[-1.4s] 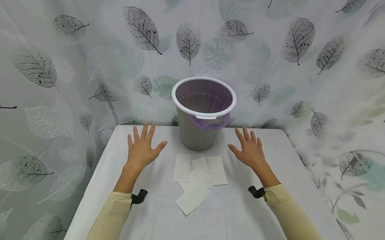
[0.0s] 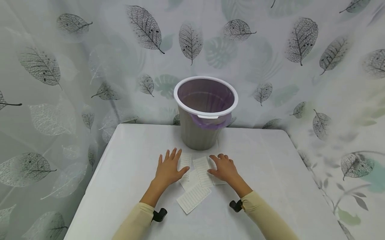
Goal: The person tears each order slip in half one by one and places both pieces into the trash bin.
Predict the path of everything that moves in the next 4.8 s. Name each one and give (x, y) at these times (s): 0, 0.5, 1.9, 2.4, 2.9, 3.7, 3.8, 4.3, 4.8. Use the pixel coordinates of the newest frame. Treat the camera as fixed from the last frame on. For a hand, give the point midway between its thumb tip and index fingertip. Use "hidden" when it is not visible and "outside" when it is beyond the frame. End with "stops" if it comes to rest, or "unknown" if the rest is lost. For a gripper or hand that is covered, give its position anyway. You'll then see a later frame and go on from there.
left hand: (186, 159) (193, 166) (191, 163) (196, 157) (199, 160) (199, 158) (199, 157) (197, 155) (194, 152)
right hand: (211, 164) (208, 167) (204, 160) (203, 159) (201, 157) (200, 156) (200, 156) (202, 153) (208, 151)

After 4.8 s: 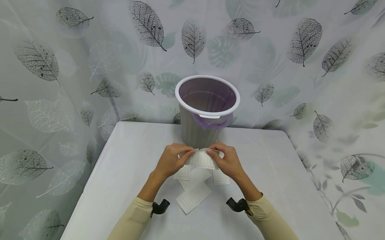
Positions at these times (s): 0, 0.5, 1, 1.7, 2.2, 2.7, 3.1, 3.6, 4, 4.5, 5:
white lined order slip: (200, 159) (200, 158) (198, 157) (193, 156) (190, 154) (190, 137) (196, 110) (202, 95) (200, 103) hidden hidden
white lined half slip: hidden hidden hidden (211, 154) (213, 154) (221, 135) (221, 110) (218, 99) (215, 108) hidden hidden
left hand: (196, 152) (195, 151) (195, 150) (194, 150) (192, 148) (190, 131) (194, 102) (200, 88) (198, 90) (194, 97) (187, 120)
right hand: (210, 151) (210, 151) (211, 149) (213, 149) (217, 146) (227, 127) (227, 102) (224, 92) (223, 93) (227, 101) (234, 123)

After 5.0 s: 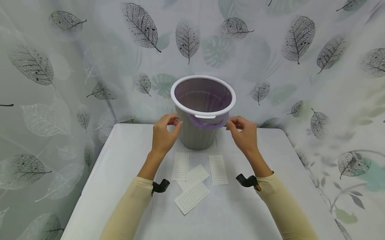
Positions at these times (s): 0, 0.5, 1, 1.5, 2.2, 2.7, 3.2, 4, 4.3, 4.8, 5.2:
white lined order slip: (218, 170) (218, 170) (218, 170) (217, 170) (205, 166) (195, 176) (194, 182) (194, 183) (194, 183) (194, 181) (194, 177)
left hand: (182, 120) (182, 145) (185, 162) (187, 169) (192, 162) (197, 162) (198, 172) (198, 173) (198, 172) (199, 171) (198, 168)
right hand: (229, 123) (225, 156) (225, 170) (223, 173) (215, 165) (204, 171) (199, 173) (198, 174) (198, 174) (198, 172) (199, 170)

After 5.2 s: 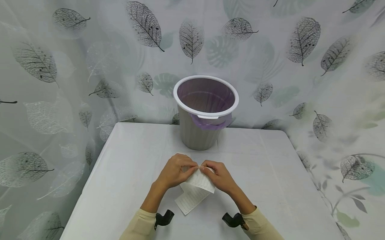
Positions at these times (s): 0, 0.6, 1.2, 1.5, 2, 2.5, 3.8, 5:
white lined order slip: (199, 179) (197, 176) (196, 175) (196, 174) (195, 173) (195, 172) (190, 170) (184, 167)
left hand: (200, 169) (198, 166) (197, 166) (197, 165) (196, 163) (196, 162) (193, 160) (188, 157)
right hand: (202, 171) (200, 168) (200, 167) (200, 167) (200, 165) (199, 165) (201, 162) (206, 160)

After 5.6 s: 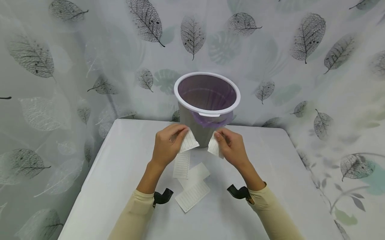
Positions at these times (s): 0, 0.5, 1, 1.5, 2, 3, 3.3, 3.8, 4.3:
white lined order slip: (188, 141) (191, 115) (200, 95) (202, 108) (201, 109) (206, 111) (206, 112) hidden hidden
white lined half slip: (215, 146) (218, 117) (220, 100) (218, 94) (213, 102) hidden hidden hidden hidden
left hand: (189, 130) (187, 104) (195, 86) (200, 86) (202, 93) (203, 104) (204, 101) (204, 97) (186, 101)
right hand: (216, 136) (219, 107) (222, 88) (219, 81) (216, 87) (214, 93) (215, 94) (216, 97) (212, 116)

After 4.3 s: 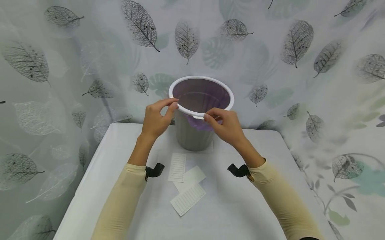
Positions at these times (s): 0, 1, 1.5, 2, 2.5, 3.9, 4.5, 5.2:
white lined order slip: (177, 167) (177, 167) (175, 167) (175, 167) (178, 171) (183, 151) (182, 153) (184, 158)
left hand: (180, 104) (172, 170) (172, 179) (171, 178) (170, 178) (176, 153) (181, 150) (186, 149)
right hand: (206, 118) (181, 156) (178, 158) (179, 161) (183, 158) (193, 145) (187, 143) (186, 147)

